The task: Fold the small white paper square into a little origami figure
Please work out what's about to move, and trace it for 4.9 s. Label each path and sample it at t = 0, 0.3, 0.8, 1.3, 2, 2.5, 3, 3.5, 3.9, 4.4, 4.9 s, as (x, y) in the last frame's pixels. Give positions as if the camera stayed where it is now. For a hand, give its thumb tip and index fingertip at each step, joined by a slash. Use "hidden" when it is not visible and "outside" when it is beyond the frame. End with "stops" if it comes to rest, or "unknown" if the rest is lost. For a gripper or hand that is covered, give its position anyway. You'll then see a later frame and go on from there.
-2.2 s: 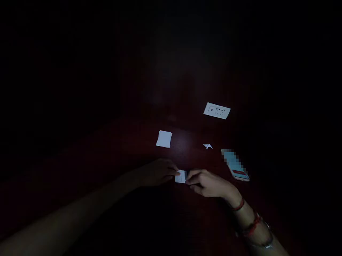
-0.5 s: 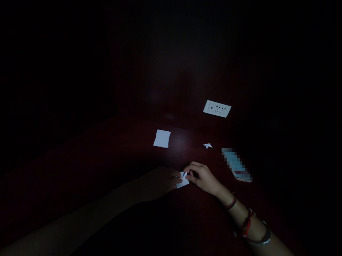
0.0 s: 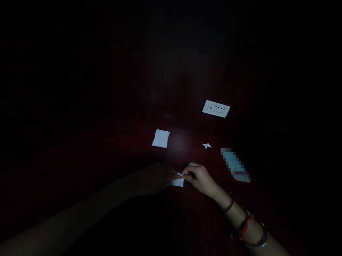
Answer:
left hand: (173, 183)/(182, 178) (172, 184)/(181, 180) (172, 184)/(181, 180) (171, 183)/(180, 181) (172, 189)/(180, 181) (173, 189)/(180, 180) (173, 189)/(181, 180) (173, 189)/(181, 179) (172, 189)/(181, 179) stops
right hand: (184, 177)/(182, 177) (186, 179)/(180, 180) (189, 182)/(179, 183) (192, 183)/(183, 186) (185, 181)/(182, 178) (185, 179)/(186, 179) (186, 179)/(180, 178) (186, 179)/(183, 180) (186, 178)/(180, 178) (186, 179)/(182, 182) (188, 182)/(180, 184)

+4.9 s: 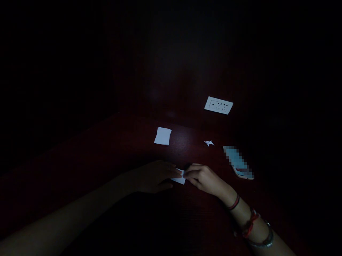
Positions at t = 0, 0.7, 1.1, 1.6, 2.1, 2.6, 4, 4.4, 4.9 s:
right hand: (189, 179)/(182, 181) (189, 181)/(183, 182) (192, 182)/(184, 180) (190, 181)/(185, 181) (192, 182)/(186, 181) (193, 182)/(189, 183) (195, 177)/(194, 180) (189, 175)/(185, 175) (189, 173)/(184, 175)

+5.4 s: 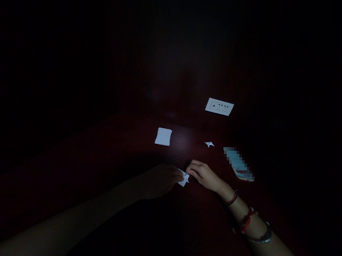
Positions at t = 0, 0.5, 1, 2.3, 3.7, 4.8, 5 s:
right hand: (189, 171)/(187, 174) (187, 170)/(186, 172) (187, 169)/(186, 171) (187, 169)/(187, 171) (193, 178)/(185, 180) (188, 172)/(185, 175) (188, 172)/(186, 175)

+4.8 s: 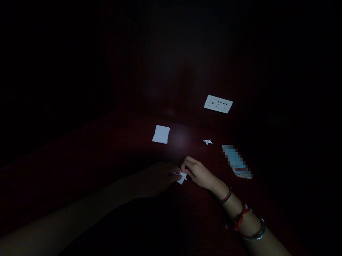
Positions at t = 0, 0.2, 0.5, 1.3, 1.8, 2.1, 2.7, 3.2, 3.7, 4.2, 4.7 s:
left hand: (170, 182)/(184, 178) (171, 183)/(184, 178) (171, 182)/(185, 178) (172, 182)/(184, 179) (172, 182)/(184, 179) (172, 182)/(184, 179) (172, 182)/(183, 180) (175, 184)/(186, 181) (171, 170)/(178, 169) (172, 177)/(174, 171) (177, 186)/(177, 184)
right hand: (186, 170)/(183, 173) (186, 170)/(183, 173) (186, 171)/(183, 172) (191, 172)/(183, 174) (191, 176)/(180, 175) (195, 172)/(186, 172) (194, 174)/(181, 174) (192, 173)/(182, 172) (189, 174)/(183, 173) (187, 176)/(182, 170) (189, 174)/(181, 171)

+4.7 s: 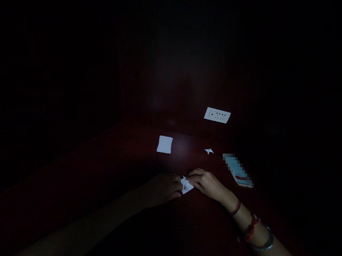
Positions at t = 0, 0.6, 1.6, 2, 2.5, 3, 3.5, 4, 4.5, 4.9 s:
partly folded white origami paper: (186, 186) (182, 180) stops
left hand: (181, 194)/(182, 193) (177, 193)/(187, 188) (178, 195)/(187, 187) stops
right hand: (192, 183)/(185, 180) (190, 183)/(183, 179) (190, 179)/(190, 182) (190, 179)/(191, 181) (191, 178)/(191, 180) (191, 178)/(191, 180) (195, 174)/(192, 175) (194, 183)/(184, 182) (195, 183)/(185, 182) (201, 181)/(192, 182)

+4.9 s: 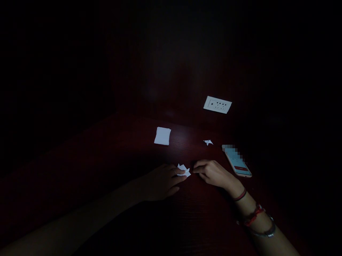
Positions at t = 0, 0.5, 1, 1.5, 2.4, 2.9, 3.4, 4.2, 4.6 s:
left hand: (179, 189)/(188, 177) (178, 189)/(188, 178) (178, 188)/(187, 178) (176, 183)/(185, 176) (175, 181)/(187, 171) stops
right hand: (201, 173)/(191, 174) (189, 175)/(189, 175) (190, 175)/(187, 177) (190, 179)/(187, 182) (189, 177)/(186, 178) (190, 180)/(189, 183) (193, 182)/(188, 183) (194, 184)/(188, 182) (197, 184)/(195, 187)

